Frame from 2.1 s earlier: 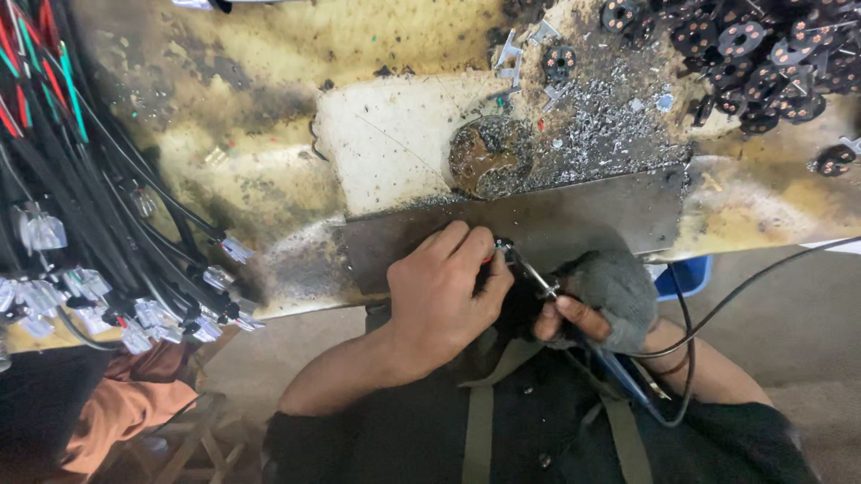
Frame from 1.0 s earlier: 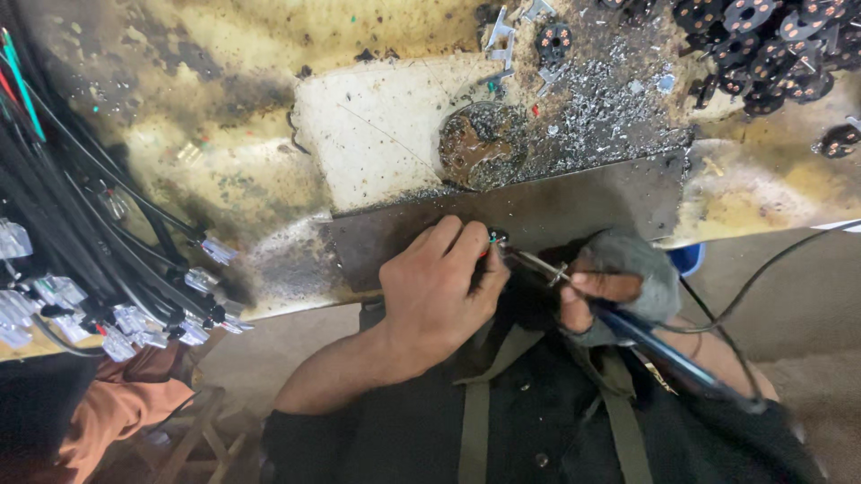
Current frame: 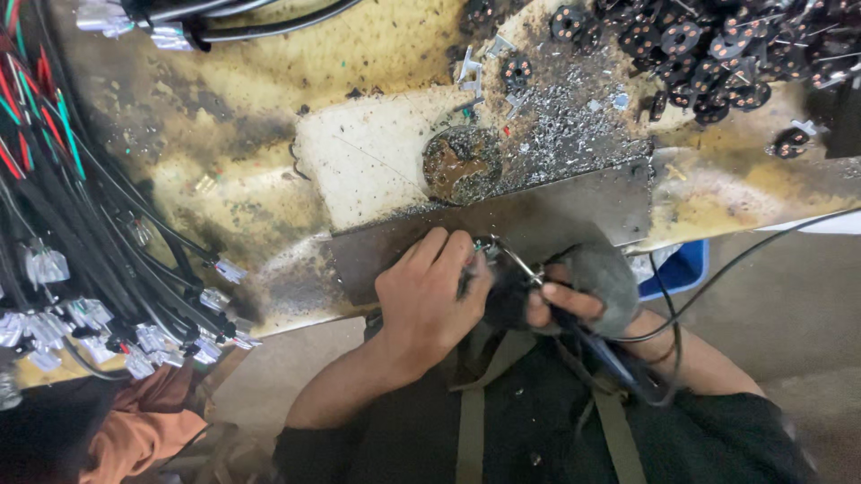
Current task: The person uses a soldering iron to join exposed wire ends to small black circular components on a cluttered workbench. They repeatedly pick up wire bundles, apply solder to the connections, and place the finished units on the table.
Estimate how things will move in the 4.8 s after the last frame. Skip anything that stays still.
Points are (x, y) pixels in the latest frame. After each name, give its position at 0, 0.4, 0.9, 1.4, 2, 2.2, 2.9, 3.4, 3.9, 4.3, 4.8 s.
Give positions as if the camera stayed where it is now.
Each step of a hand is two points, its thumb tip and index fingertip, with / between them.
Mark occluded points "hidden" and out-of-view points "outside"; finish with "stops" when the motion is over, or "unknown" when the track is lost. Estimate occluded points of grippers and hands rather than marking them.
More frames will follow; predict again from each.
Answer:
blue-handled soldering iron: (581, 333) (682, 193) (699, 204) (623, 234) (579, 247) (598, 239) (585, 262) (589, 245) (572, 250) (611, 252) (601, 242)
black cable with clear connectors: (465, 276) (467, 264) (470, 264) (471, 254) (473, 264) (493, 247) (489, 252) (403, 143) (370, 28) stops
black cable with clear connectors: hidden hidden hidden hidden hidden hidden hidden hidden (104, 238) (471, 287) (454, 261)
small black circular component: (487, 247) (483, 239) (485, 237) (485, 234) (486, 239) (505, 233) (500, 229) (472, 60) hidden hidden hidden
small black circular component: hidden hidden hidden (574, 198) (558, 212) (552, 217) (536, 231) (491, 233) (492, 220) (499, 223) (499, 223)
left hand: (480, 259)/(466, 261) (481, 248)/(465, 251) (483, 245)/(466, 250) (484, 241)/(467, 245) (487, 244)/(472, 244) (500, 238)/(484, 240) (500, 241)/(484, 246) (379, 193)/(371, 172) (125, 220)/(105, 228) (482, 302)/(466, 273) (484, 247)/(489, 253)
right hand: (527, 294)/(549, 286) (646, 135)/(669, 126) (636, 150)/(692, 127) (608, 156)/(578, 172) (583, 235)/(558, 196) (603, 195)/(579, 174) (519, 230)/(558, 203) (515, 224)/(564, 191) (514, 217)/(552, 200) (543, 237)/(591, 206) (532, 222)/(572, 197)

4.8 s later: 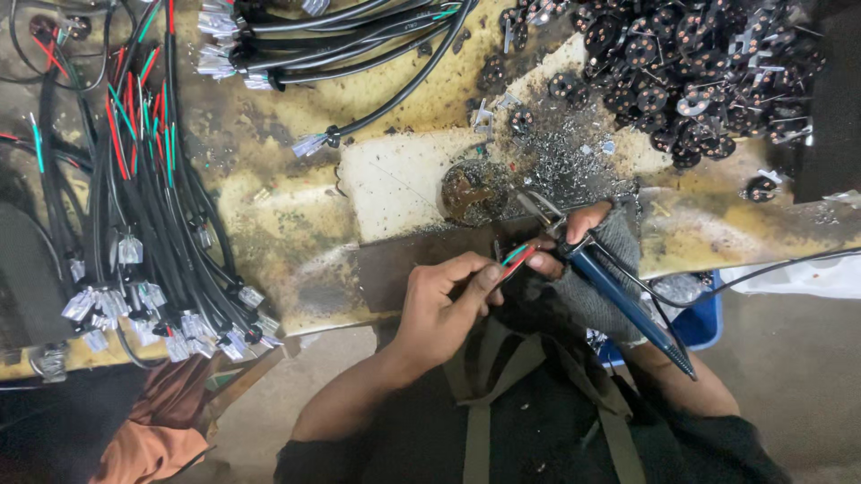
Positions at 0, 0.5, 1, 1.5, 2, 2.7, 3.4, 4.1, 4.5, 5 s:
blue-handled soldering iron: (599, 276) (590, 278) (582, 287) (580, 297) (576, 314) (576, 350) (618, 355) (610, 311) (589, 276) (584, 287)
black cable with clear connectors: (464, 285) (470, 292) (453, 298) (432, 256) (450, 286) (471, 287) (480, 293) (481, 287) (473, 279) (470, 287)
small black circular component: (503, 249) (503, 249) (503, 249) (505, 255) (500, 272) (501, 266) (506, 272) (504, 266) (496, 257) (493, 255)
left hand: (491, 271)/(496, 279) (489, 283)/(495, 271) (495, 282)/(489, 272) (455, 232)/(440, 231) (486, 272)/(476, 267) (495, 268)/(481, 266) (503, 273)/(487, 268) (502, 271)/(484, 265) (498, 273)/(483, 255) (495, 265)/(491, 258)
right hand: (536, 255)/(573, 235) (523, 276)/(559, 235) (514, 264)/(556, 241) (524, 279)/(557, 257) (524, 291)/(556, 258) (547, 323)/(556, 326) (574, 306)/(581, 311) (552, 299)/(566, 277) (513, 251)/(542, 240) (508, 265)/(518, 258)

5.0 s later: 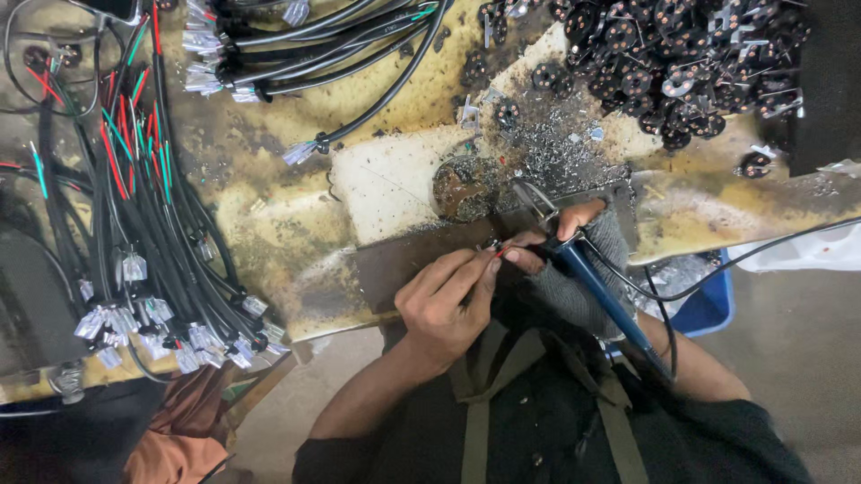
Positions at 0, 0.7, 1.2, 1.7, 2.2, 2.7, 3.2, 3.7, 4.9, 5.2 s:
blue-handled soldering iron: (587, 276) (564, 286) (542, 301) (543, 297) (560, 313) (612, 343) (614, 323) (616, 344) (626, 342) (616, 275)
black cable with clear connectors: (471, 282) (424, 251) (445, 284) (436, 299) (463, 296) (469, 294) (471, 287) (471, 295) (471, 292) (471, 287)
small black circular component: (490, 249) (461, 254) (477, 274) (477, 271) (483, 269) (491, 264) stops
left hand: (493, 259)/(487, 252) (447, 228)/(436, 232) (464, 252)/(458, 256) (484, 294)/(487, 291) (479, 272)/(471, 269) (487, 273)/(473, 273) (490, 265)/(474, 270) (490, 270)/(475, 277) (490, 268)/(473, 275) (489, 269)/(473, 269)
right hand: (509, 258)/(518, 251) (504, 267)/(539, 249) (500, 281)/(511, 260) (502, 294)/(510, 267) (518, 282)/(550, 246) (568, 300)/(566, 311) (555, 275)/(569, 283) (563, 305)/(568, 321) (571, 299)/(580, 306) (551, 282)/(545, 259)

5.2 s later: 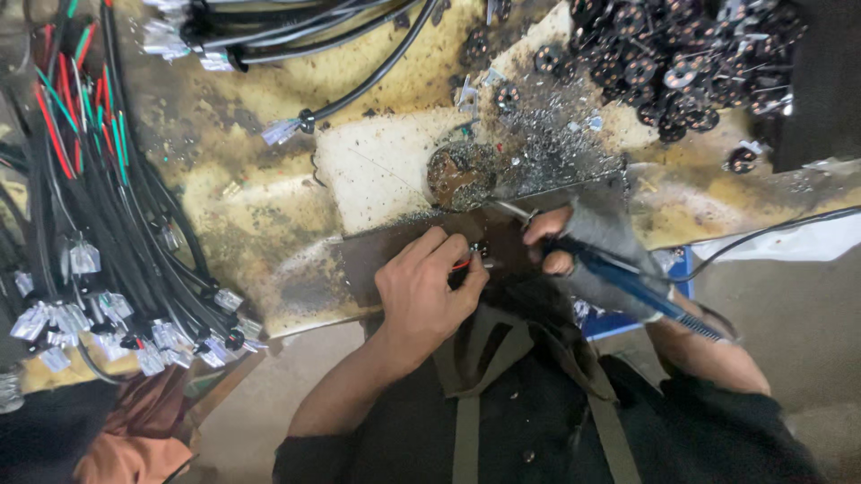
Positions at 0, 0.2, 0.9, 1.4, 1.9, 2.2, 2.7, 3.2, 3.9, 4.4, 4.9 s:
blue-handled soldering iron: (605, 266) (636, 167) (635, 242) (548, 296) (575, 289) (536, 288) (575, 266) (565, 270) (565, 273) (591, 268) (577, 266)
black cable with clear connectors: (457, 277) (456, 272) (460, 268) (461, 270) (444, 281) (432, 284) (475, 270) (342, 246) (328, 23) stops
black cable with clear connectors: hidden hidden hidden hidden hidden hidden hidden hidden (54, 202) (466, 286) (463, 263)
small black circular component: (478, 251) (478, 247) (480, 244) (481, 244) (464, 255) (451, 260) (489, 244) (446, 231) hidden hidden hidden
small black circular component: hidden hidden (544, 223) (559, 211) (523, 256) (492, 250) (525, 237) (501, 241) (497, 229) stops
left hand: (478, 259)/(462, 259) (477, 251)/(457, 256) (481, 252)/(463, 254) (482, 250)/(462, 254) (463, 262)/(446, 268) (451, 262)/(434, 271) (498, 252)/(482, 255) (371, 237)/(363, 219) (107, 201)/(96, 211) (467, 301)/(457, 299) (475, 248)/(473, 237)
right hand: (541, 273)/(535, 250) (589, 95)/(623, 102) (559, 210)/(600, 176) (530, 270)/(517, 240) (574, 218)/(547, 230) (503, 250)/(504, 231) (509, 248)/(552, 218) (496, 243)/(538, 217) (503, 230)/(534, 215) (514, 246)/(555, 227) (509, 241)/(546, 220)

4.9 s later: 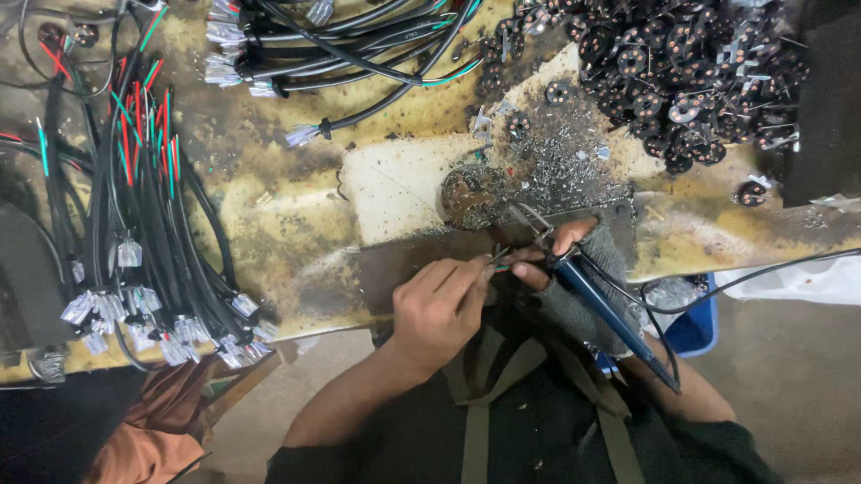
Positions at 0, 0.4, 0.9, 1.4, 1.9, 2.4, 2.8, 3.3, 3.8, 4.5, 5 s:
blue-handled soldering iron: (587, 292) (592, 289) (587, 295) (567, 309) (552, 311) (567, 312) (606, 326) (606, 342) (603, 339) (607, 344) (560, 298)
black cable with clear connectors: (474, 282) (484, 290) (473, 287) (436, 257) (455, 290) (463, 290) (462, 295) (473, 289) (474, 289) (478, 290) (474, 282)
small black circular component: (500, 255) (500, 255) (500, 255) (504, 261) (499, 271) (500, 273) (500, 273) (505, 270) (505, 269) (506, 268) (501, 263)
left hand: (485, 268)/(483, 257) (484, 289)/(491, 266) (486, 270)/(478, 267) (454, 232)/(439, 231) (483, 272)/(475, 269) (489, 275)/(477, 270) (491, 274)/(484, 272) (495, 271)/(487, 265) (496, 271)/(485, 266) (498, 269)/(487, 264) (493, 270)/(476, 263)
right hand: (520, 264)/(557, 245) (515, 276)/(536, 259) (514, 273)/(558, 249) (545, 271)/(541, 290) (502, 284)/(522, 259) (512, 292)/(545, 244) (562, 301)/(585, 285) (547, 289)/(555, 291) (555, 320)/(560, 308) (554, 297)/(568, 301) (496, 275)/(528, 258)

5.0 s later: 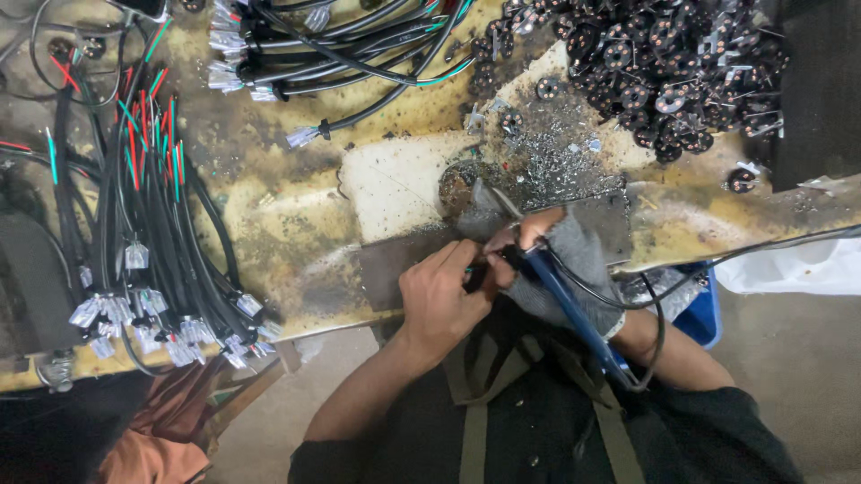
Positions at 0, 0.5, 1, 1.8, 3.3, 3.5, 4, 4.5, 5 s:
blue-handled soldering iron: (558, 289) (572, 307) (572, 297) (548, 308) (590, 356) (586, 350) (605, 343) (588, 346) (613, 343)
black cable with clear connectors: (474, 277) (456, 289) (481, 283) (438, 278) (469, 290) stops
small black circular component: (499, 258) (493, 253) (485, 260) (474, 270) (490, 272) stops
left hand: (491, 265)/(474, 258) (487, 267)/(479, 256) (490, 269)/(484, 260) (467, 258)/(456, 265) (485, 279)/(471, 278) stops
right hand: (494, 268)/(526, 251) (508, 267)/(508, 262) (502, 268)/(504, 265) (491, 287)/(525, 269) (558, 322)/(557, 325) (547, 320)/(554, 318) (553, 318)/(562, 308) (551, 321)/(558, 315) (564, 308)/(575, 313)

